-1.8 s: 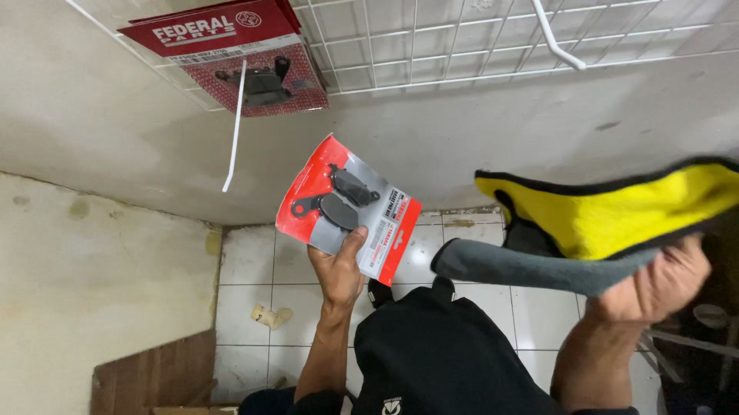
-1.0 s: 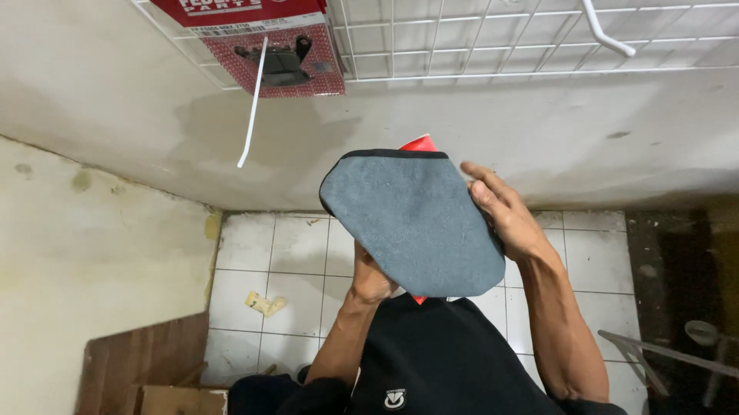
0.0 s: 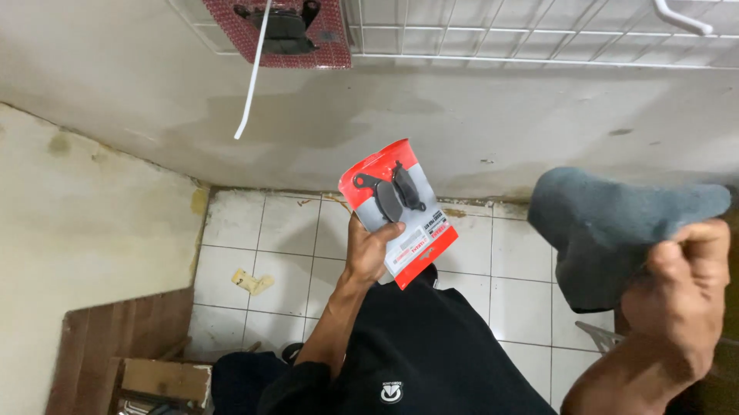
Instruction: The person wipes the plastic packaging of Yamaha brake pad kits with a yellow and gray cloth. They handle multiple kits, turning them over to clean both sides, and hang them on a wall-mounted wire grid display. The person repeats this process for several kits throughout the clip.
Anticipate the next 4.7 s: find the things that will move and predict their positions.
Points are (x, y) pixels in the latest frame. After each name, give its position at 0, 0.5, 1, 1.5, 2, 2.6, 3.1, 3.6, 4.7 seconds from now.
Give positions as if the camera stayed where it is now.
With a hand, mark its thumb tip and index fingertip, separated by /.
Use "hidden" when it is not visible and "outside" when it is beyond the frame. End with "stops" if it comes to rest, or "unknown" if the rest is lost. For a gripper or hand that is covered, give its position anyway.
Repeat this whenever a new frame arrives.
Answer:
red and gray Yamaha brake pad kit: (397, 212) (413, 230) (418, 214) (442, 232) (435, 228) (436, 217) (445, 198) (497, 175) (584, 203)
yellow and gray cloth: (612, 228) (470, 177) (470, 212) (469, 244) (464, 243) (470, 235) (492, 199) (557, 172) (634, 227)
left hand: (397, 230)/(396, 208) (430, 254)/(428, 232) (427, 256)/(429, 231) (433, 274)/(440, 258) (430, 265)/(437, 251) (438, 259)/(436, 240) (456, 235)/(464, 212) (459, 181)/(494, 192) (534, 186)/(577, 183)
right hand: (657, 248)/(658, 240) (441, 238)/(443, 196) (456, 240)/(473, 213) (464, 222)/(479, 202) (462, 209)/(470, 205) (481, 191)/(504, 169) (479, 218)/(477, 168) (496, 210)/(524, 152) (562, 227)/(602, 177)

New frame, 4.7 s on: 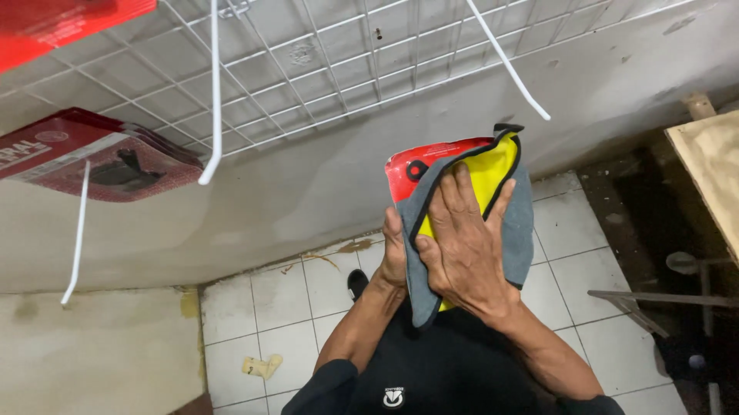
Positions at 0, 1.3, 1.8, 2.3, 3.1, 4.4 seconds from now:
red and gray Yamaha brake pad kit: (439, 207) (381, 134) (389, 108) (383, 125) (382, 121) (359, 127)
yellow and gray cloth: (473, 219) (418, 146) (426, 143) (417, 148) (403, 172) (412, 192)
left hand: (387, 212)/(429, 191) (330, 132)/(383, 112) (338, 127)/(395, 105) (318, 138)/(373, 110) (308, 133)/(335, 107) (293, 109)/(327, 105)
right hand: (416, 243)/(429, 185) (351, 208)/(362, 134) (371, 206)/(382, 138) (369, 184)/(380, 111) (349, 246)/(354, 184) (398, 205)/(417, 153)

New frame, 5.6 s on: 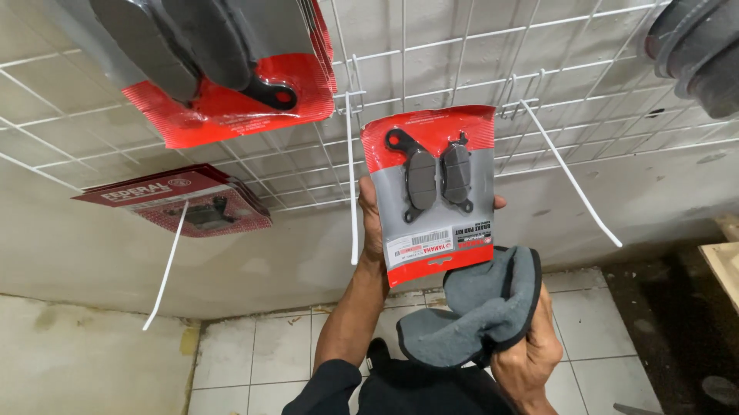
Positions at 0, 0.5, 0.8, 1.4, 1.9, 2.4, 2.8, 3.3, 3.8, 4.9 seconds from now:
red and gray Yamaha brake pad kit: (433, 194) (436, 194) (441, 193) (446, 194) (438, 194) (452, 203) (454, 216) (462, 248) (461, 252) (442, 241)
yellow and gray cloth: (476, 309) (475, 265) (477, 268) (480, 267) (504, 270) (492, 266) (471, 244) (490, 204) (495, 212) (480, 210)
left hand: (366, 187)/(393, 177) (377, 180)/(416, 159) (376, 187)/(409, 167) (382, 190)/(419, 177) (381, 192)/(389, 197) (386, 190)/(417, 176) (397, 206)/(420, 215) (420, 234)/(462, 238) (423, 240)/(457, 247) (392, 225)/(436, 219)
right hand: (500, 313)/(519, 272) (449, 274)/(448, 238) (449, 282)/(455, 244) (442, 280)/(452, 241) (535, 277)/(535, 255) (453, 288)/(448, 270) (439, 281)/(437, 256) (455, 200)/(445, 170) (461, 212)/(449, 188) (459, 218)/(448, 190)

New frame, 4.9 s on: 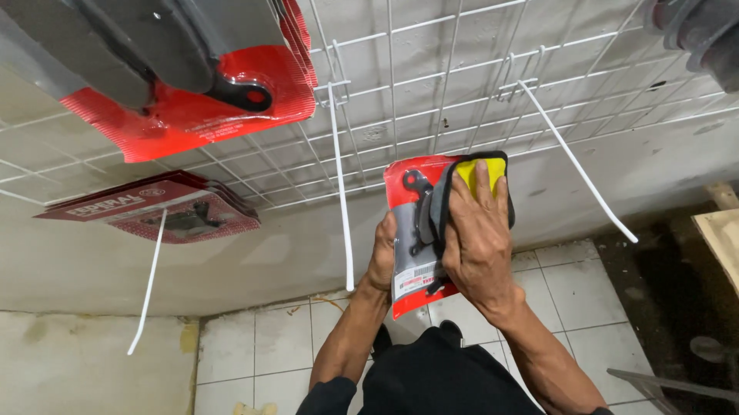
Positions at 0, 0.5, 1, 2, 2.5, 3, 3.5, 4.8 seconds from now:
red and gray Yamaha brake pad kit: (434, 232) (443, 238) (449, 237) (449, 245) (452, 245) (449, 254) (438, 223) (435, 216)
yellow and gray cloth: (471, 202) (477, 207) (474, 221) (474, 213) (475, 210) (478, 216) (452, 266) (452, 276)
left hand: (383, 218)/(426, 209) (400, 224)/(442, 218) (416, 221)/(451, 219) (422, 232)/(451, 222) (423, 229)/(456, 224) (418, 235)/(448, 251) (386, 206)/(419, 208) (377, 200)/(405, 209)
right hand: (450, 211)/(437, 183) (455, 209)/(449, 189) (431, 232)/(431, 202) (430, 211)/(430, 189) (432, 213)/(431, 196) (431, 223)/(428, 202) (414, 293)/(406, 262) (415, 301)/(407, 271)

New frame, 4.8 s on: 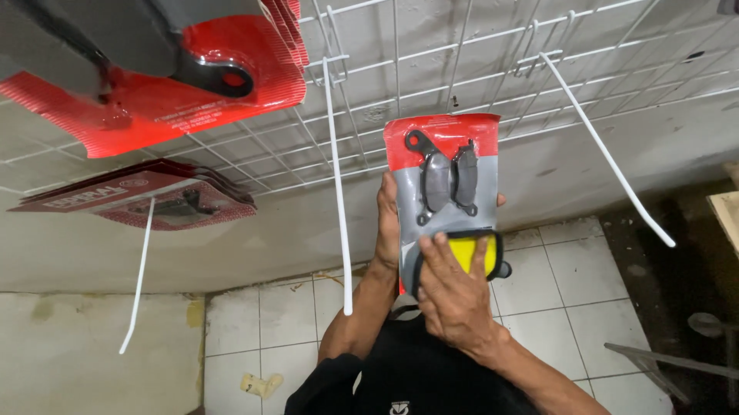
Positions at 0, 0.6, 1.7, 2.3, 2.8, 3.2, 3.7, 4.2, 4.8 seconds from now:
red and gray Yamaha brake pad kit: (445, 198) (423, 206) (438, 255) (428, 252) (424, 251) (427, 254) stops
yellow and gray cloth: (460, 261) (473, 279) (506, 253) (498, 267) (492, 270) (495, 255) (497, 256) (500, 257) (497, 281)
left hand: (383, 180)/(413, 190) (366, 186)/(405, 170) (423, 267)/(422, 246) (413, 255)/(414, 238) (407, 258)/(409, 238) (412, 266)/(412, 244) (414, 265)/(414, 242) (419, 268)/(419, 246) (422, 241)/(396, 174)
right hand: (420, 285)/(413, 254) (488, 246)/(498, 215) (488, 197)/(491, 189) (488, 223)/(488, 209) (508, 236)/(486, 212) (449, 241)/(473, 218) (461, 238)/(472, 221) (458, 244)/(477, 218) (469, 240)/(479, 219)

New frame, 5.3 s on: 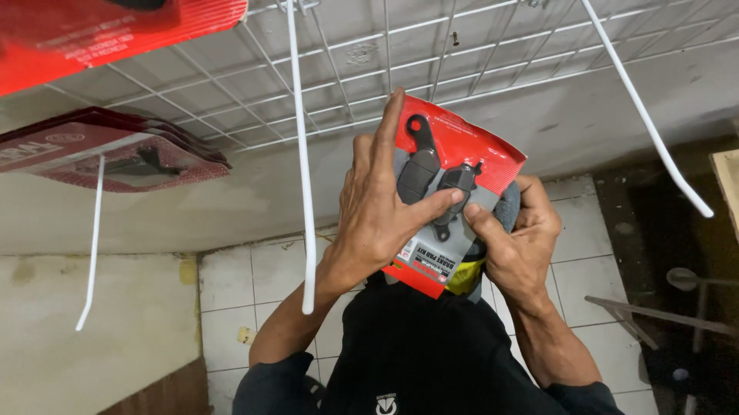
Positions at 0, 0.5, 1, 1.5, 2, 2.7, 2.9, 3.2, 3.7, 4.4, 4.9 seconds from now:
red and gray Yamaha brake pad kit: (443, 196) (440, 197) (446, 198) (440, 210) (437, 206) (429, 204) (434, 208) (436, 211) (443, 208) (430, 207) (424, 206)
yellow and gray cloth: (483, 251) (480, 257) (484, 260) (496, 259) (484, 263) (474, 264) (474, 270) (466, 268) (488, 237) (487, 241) (477, 244)
left hand: (457, 198)/(395, 98) (452, 199)/(414, 99) (408, 203)/(404, 101) (414, 199)/(394, 105) (453, 211)/(407, 107) (440, 212)/(404, 109) (437, 212)/(404, 112) (438, 217)/(424, 131) (451, 221)/(400, 143) (443, 220)/(366, 143) (438, 218)/(369, 126)
right hand: (474, 213)/(490, 188) (475, 213)/(485, 178) (480, 207)/(489, 172) (488, 205)/(490, 183) (470, 213)/(479, 184) (461, 220)/(472, 184) (462, 220)/(471, 183) (462, 226)/(469, 194) (459, 231)/(486, 206) (446, 231)/(479, 207) (452, 230)/(467, 193)

